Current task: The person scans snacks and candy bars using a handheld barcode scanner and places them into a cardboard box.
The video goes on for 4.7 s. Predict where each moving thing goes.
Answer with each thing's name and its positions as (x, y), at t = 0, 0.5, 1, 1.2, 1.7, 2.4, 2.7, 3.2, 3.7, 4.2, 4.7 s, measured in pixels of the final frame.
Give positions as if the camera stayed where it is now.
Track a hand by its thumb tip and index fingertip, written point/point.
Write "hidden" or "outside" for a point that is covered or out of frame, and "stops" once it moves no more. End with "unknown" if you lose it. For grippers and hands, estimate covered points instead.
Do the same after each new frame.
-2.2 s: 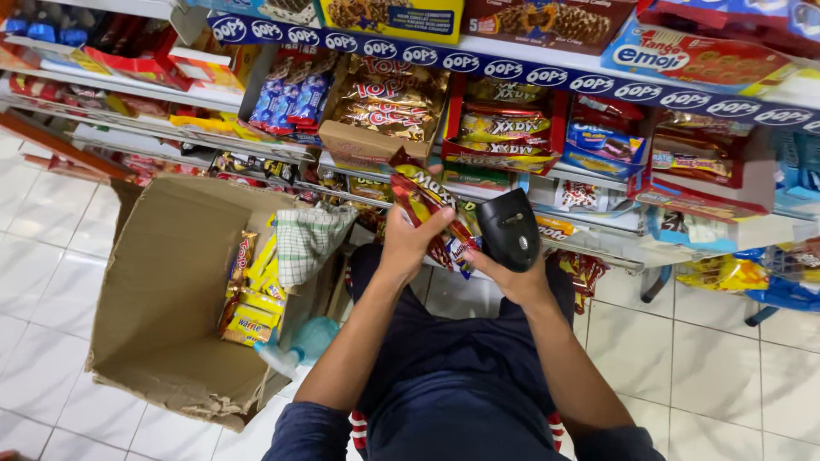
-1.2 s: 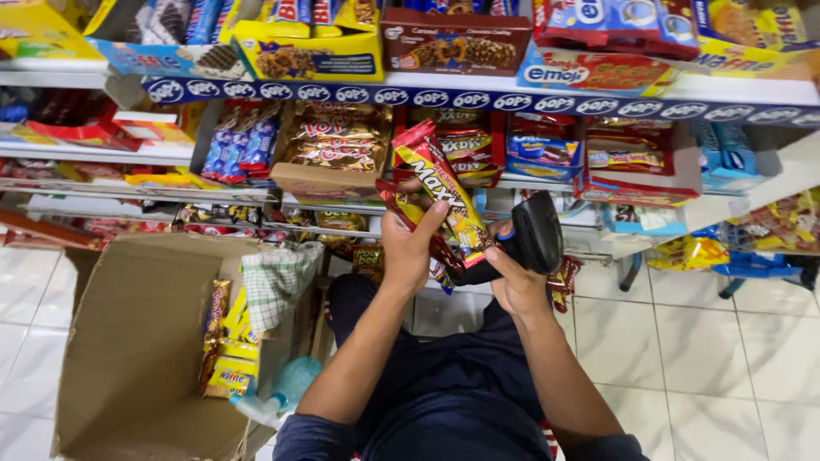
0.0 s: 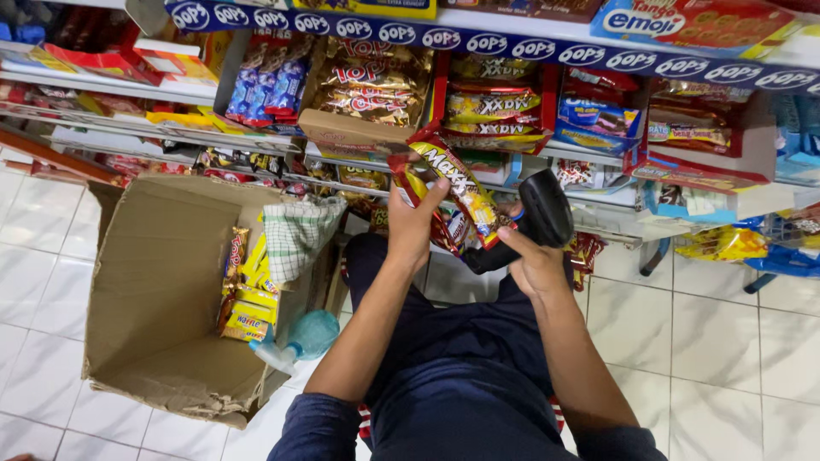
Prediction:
black handheld barcode scanner: (542, 213) (584, 211) (646, 140) (598, 119) (530, 138) (504, 191) (508, 204) (492, 251) (548, 229) (644, 151) (579, 138)
yellow and red Maxx bar: (459, 188) (484, 176) (527, 137) (503, 131) (480, 143) (482, 149) (482, 149) (482, 149) (482, 149) hidden hidden
yellow and red Maxx bar: (424, 201) (430, 192) (476, 165) (476, 177) (464, 178) (404, 181) (429, 208) (448, 226) (473, 182) (535, 125) (506, 112)
left hand: (443, 181)/(425, 156) (456, 169)/(447, 164) (466, 178)/(469, 149) (468, 184)/(466, 160) (458, 183)/(462, 162) (435, 177)/(425, 163) (420, 188)/(435, 168) (431, 194)/(464, 213) (458, 171)/(455, 161) (498, 176)/(496, 144) (496, 172)/(496, 153)
right hand: (500, 234)/(516, 211) (541, 215)/(554, 194) (596, 146)/(643, 117) (551, 141)/(570, 129) (531, 164)/(543, 127) (481, 202)/(497, 184) (477, 222)/(489, 206) (493, 274)/(494, 239) (506, 249)/(519, 214) (595, 156)/(617, 134) (562, 159)/(584, 128)

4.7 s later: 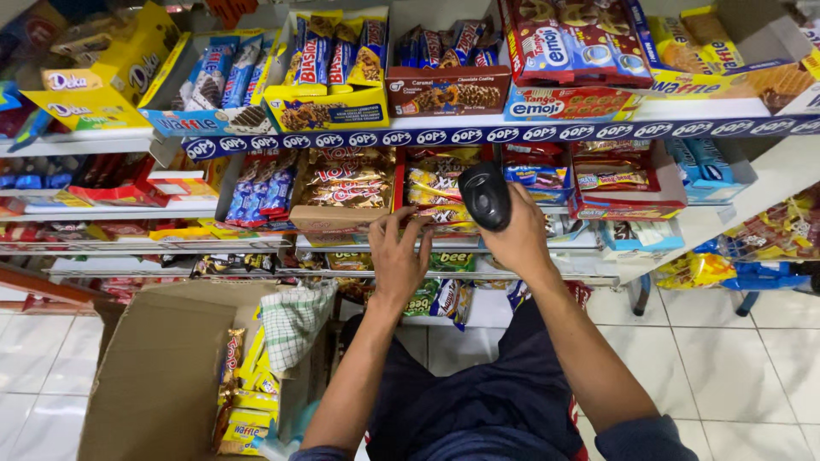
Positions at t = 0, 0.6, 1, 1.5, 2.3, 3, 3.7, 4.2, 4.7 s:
black handheld barcode scanner: (486, 196) (466, 189) (461, 232) (396, 291) (202, 396) (221, 407) stops
red Beng-Beng bar: hidden hidden hidden hidden (273, 437) (273, 437) (273, 437) (273, 437) (293, 415)
white waffle packet: hidden hidden hidden hidden outside (294, 435) (265, 424) (264, 420) (272, 422)
left hand: (429, 232)/(425, 217) (421, 230)/(420, 218) (415, 223)/(415, 207) (352, 305)/(345, 286) (230, 407)/(220, 400) (297, 459)/(284, 433) (277, 433)/(272, 429) (279, 441)/(262, 434) (316, 425)/(294, 406)
right hand: (477, 214)/(487, 188) (466, 215)/(470, 191) (462, 246)/(468, 215) (391, 306)/(399, 275) (220, 385)/(200, 390) (238, 386)/(227, 394) stops

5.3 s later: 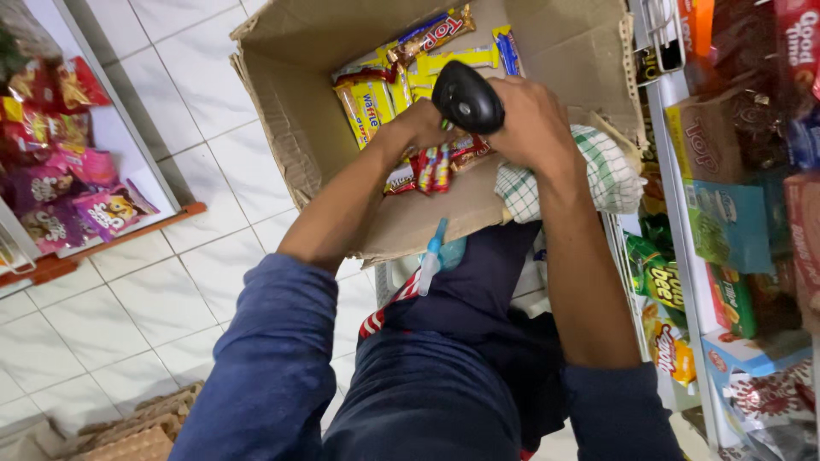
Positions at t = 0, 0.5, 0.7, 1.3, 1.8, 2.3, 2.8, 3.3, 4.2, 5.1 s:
black handheld barcode scanner: (468, 99) (630, 51) (695, 124) (624, 324) (610, 415) (632, 448) (630, 413) (619, 389) (601, 382) (602, 391)
red Beng-Beng bar: (441, 166) (495, 95) (490, 98) (586, 293) (653, 418) (666, 432) (641, 406) (627, 354) (600, 376) (636, 362)
red Beng-Beng bar: (425, 172) (460, 104) (455, 109) (501, 289) (508, 316) (521, 326) (524, 341) (530, 328) (573, 278) (549, 268)
left hand: (457, 138)/(458, 119) (502, 70)/(480, 53) (454, 44)/(430, 41) (571, 266)/(576, 232) (601, 373)/(675, 350) (612, 393)/(666, 369) (617, 381)/(639, 371) (614, 335)/(615, 330) (623, 341)/(622, 332) (599, 302)/(594, 293)
right hand: (474, 122)/(479, 99) (565, 93)/(583, 45) (605, 144)/(638, 111) (568, 314)/(598, 299) (582, 434)/(618, 420) (603, 454)/(637, 445) (592, 396)/(618, 390) (583, 370)/(598, 368) (562, 370)/(591, 365) (573, 383)/(574, 376)

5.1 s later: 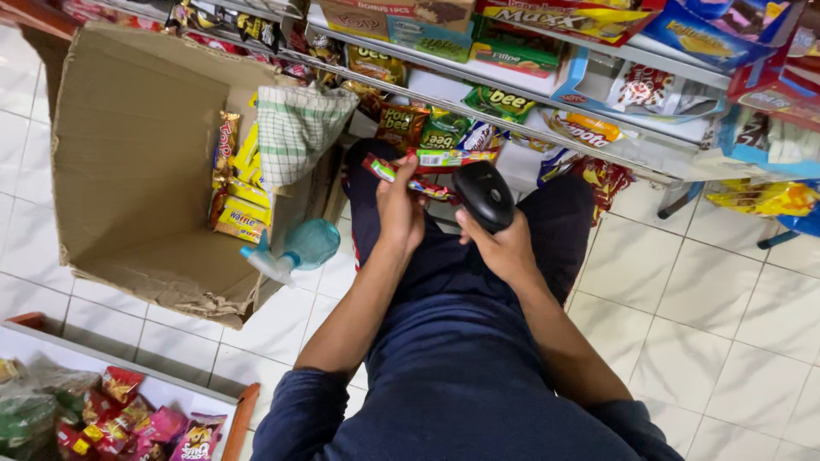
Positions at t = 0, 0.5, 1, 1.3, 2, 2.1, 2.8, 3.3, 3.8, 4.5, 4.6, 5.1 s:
black handheld barcode scanner: (484, 196) (492, 194) (548, 154) (620, 164) (758, 236) (766, 235) outside outside outside outside outside (465, 158)
red Beng-Beng bar: (452, 159) (454, 158) (503, 155) (574, 155) (708, 174) (735, 145) outside outside outside outside outside hidden
red Beng-Beng bar: (406, 178) (411, 183) (476, 226) (508, 174) (673, 149) (687, 132) (795, 17) (806, 69) outside outside outside hidden
left hand: (410, 161)/(408, 159) (425, 164)/(424, 165) (504, 221)/(507, 207) (533, 173)/(534, 156) (702, 137)/(695, 126) (716, 116)/(704, 101) outside (797, 32)/(786, 30) outside outside (804, 101)/outside (418, 170)/(417, 161)
right hand: (460, 218)/(463, 213) (471, 208)/(472, 197) (512, 174)/(523, 158) (567, 183)/(594, 158) (737, 233)/(728, 210) (757, 224)/(746, 211) outside (801, 150)/outside outside outside (800, 129)/outside (435, 177)/(438, 150)

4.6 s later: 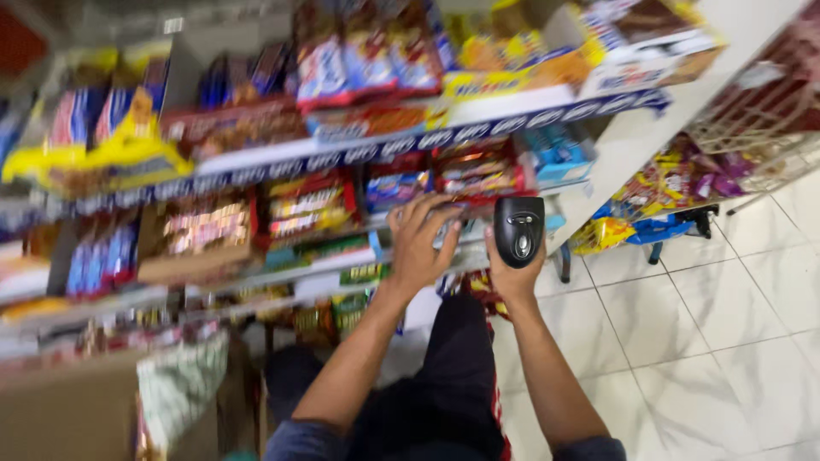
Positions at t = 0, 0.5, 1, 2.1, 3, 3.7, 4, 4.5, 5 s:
black handheld barcode scanner: (519, 230) (311, 353) outside outside outside outside (100, 432) (194, 373) (199, 395)
pair of Maxx and Beng-Beng bars: hidden hidden outside (272, 456) (282, 450) outside outside outside outside
white and green checked cloth: (179, 389) (179, 389) (179, 389) (179, 389) (179, 389) (179, 389) (179, 389) (166, 411) (167, 435)
left hand: (457, 228)/(457, 211) (251, 391)/(247, 386) outside (246, 450)/(247, 449) outside outside outside outside outside/(91, 460)
right hand: (488, 232)/(511, 215) (297, 378)/(289, 358) outside outside outside outside outside/(103, 435) (180, 412)/(191, 383) (188, 440)/(179, 415)

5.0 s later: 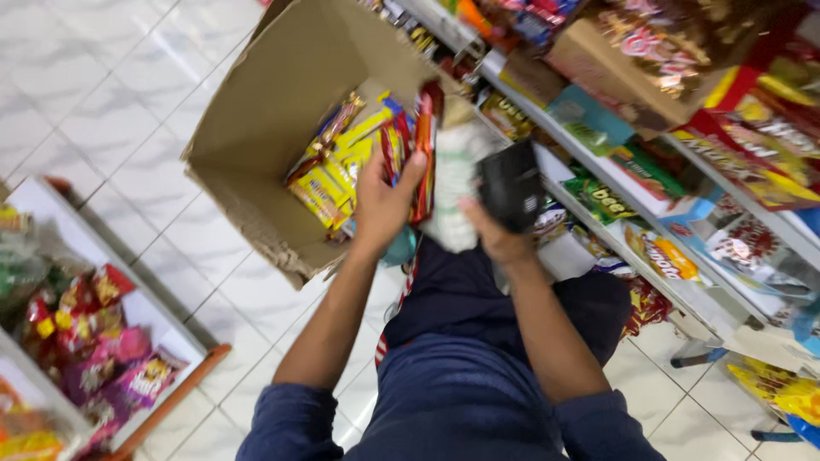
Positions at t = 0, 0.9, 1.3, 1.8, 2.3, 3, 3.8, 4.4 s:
black handheld barcode scanner: (510, 186) (551, 211) (564, 217) (568, 230) (568, 253) (533, 238) (558, 245) (545, 252)
pair of Maxx and Beng-Beng bars: (413, 151) (486, 179) (493, 211) (478, 204) (472, 209) (495, 222) (488, 225) (473, 218)
white and green checked cloth: (459, 183) (506, 228) (520, 230) (523, 228) (519, 246) (532, 221) (510, 253) (511, 244)
left hand: (424, 156)/(420, 141) (496, 187)/(493, 173) (504, 211)/(504, 197) (484, 202)/(497, 191) (480, 206)/(492, 187) (493, 212)/(509, 193) (507, 243)/(508, 221) (497, 216)/(495, 212)
right hand: (464, 204)/(477, 180) (508, 224)/(533, 193) (520, 222)/(542, 201) (527, 233)/(553, 210) (529, 252)/(551, 243) (510, 243)/(532, 221) (521, 241)/(529, 243) (509, 258)/(522, 244)

